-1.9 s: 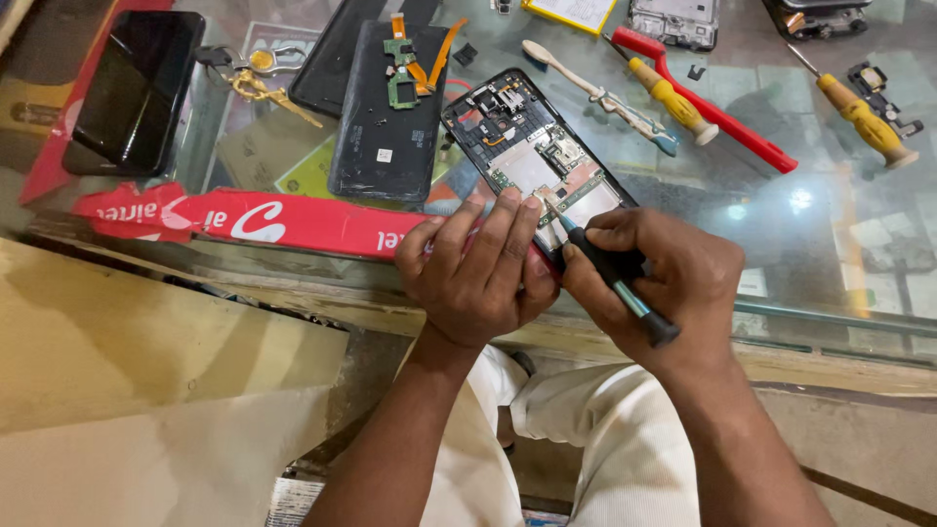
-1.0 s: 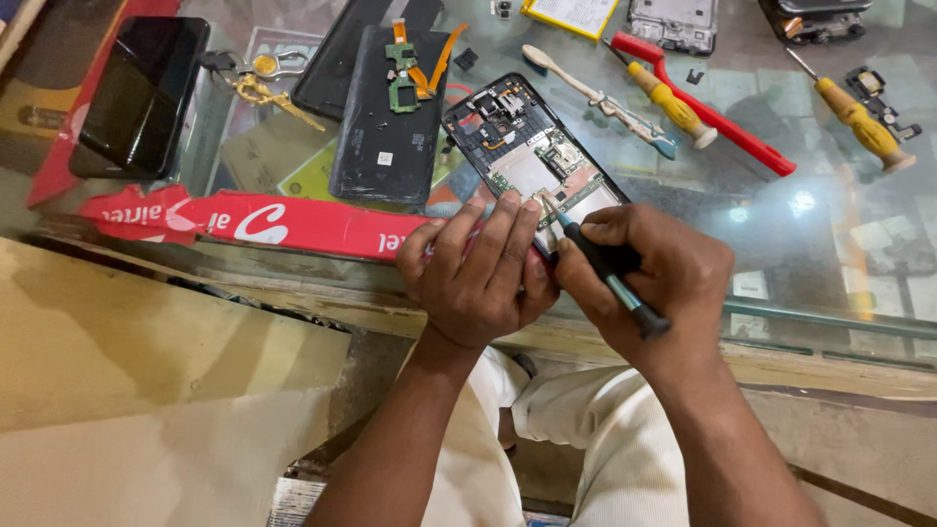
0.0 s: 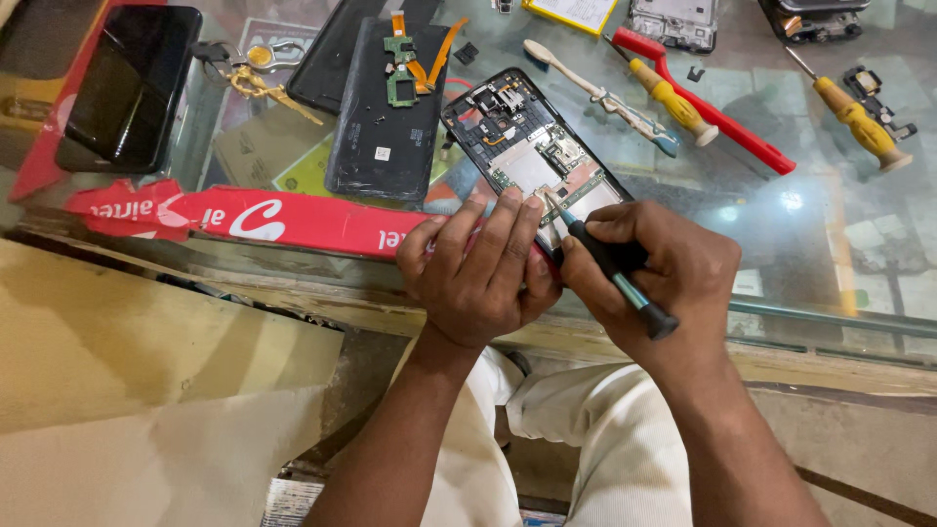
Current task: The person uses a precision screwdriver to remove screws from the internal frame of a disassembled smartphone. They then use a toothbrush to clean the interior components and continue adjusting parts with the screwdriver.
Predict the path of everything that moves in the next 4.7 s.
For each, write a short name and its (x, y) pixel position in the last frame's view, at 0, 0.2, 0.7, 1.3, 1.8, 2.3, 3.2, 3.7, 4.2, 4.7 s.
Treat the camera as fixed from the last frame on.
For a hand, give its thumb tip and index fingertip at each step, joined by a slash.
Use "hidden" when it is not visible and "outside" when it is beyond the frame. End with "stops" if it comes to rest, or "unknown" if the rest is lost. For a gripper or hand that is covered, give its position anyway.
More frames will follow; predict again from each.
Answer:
black and teal precision screwdriver: (608, 266) (604, 261) (610, 259) (609, 257) (611, 257) (608, 252) (610, 248) (611, 256) (614, 256) (606, 257)

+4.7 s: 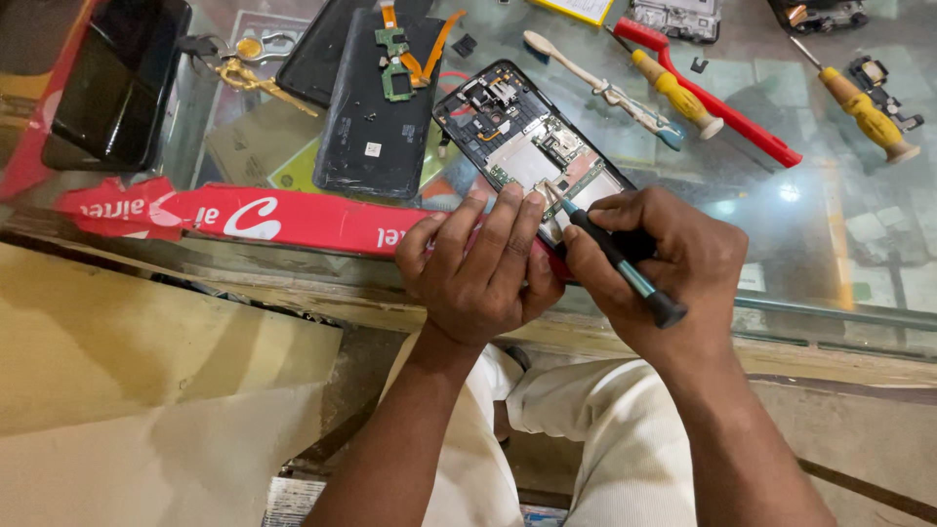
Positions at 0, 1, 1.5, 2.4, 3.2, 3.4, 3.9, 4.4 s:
black and teal precision screwdriver: (611, 253) (607, 249) (611, 272) (708, 239) (848, 117) stops
red toothbrush-style brush: (704, 97) (704, 97) (704, 97) (704, 97) (704, 97) (709, 96) (672, 219) (650, 200)
right hand: (577, 227)/(606, 223) (576, 225)/(607, 221) (580, 236)/(608, 229) (663, 214)/(694, 196) (813, 153)/(849, 112) (750, 130)/(746, 100) (713, 226)/(700, 179) (728, 224)/(674, 171)

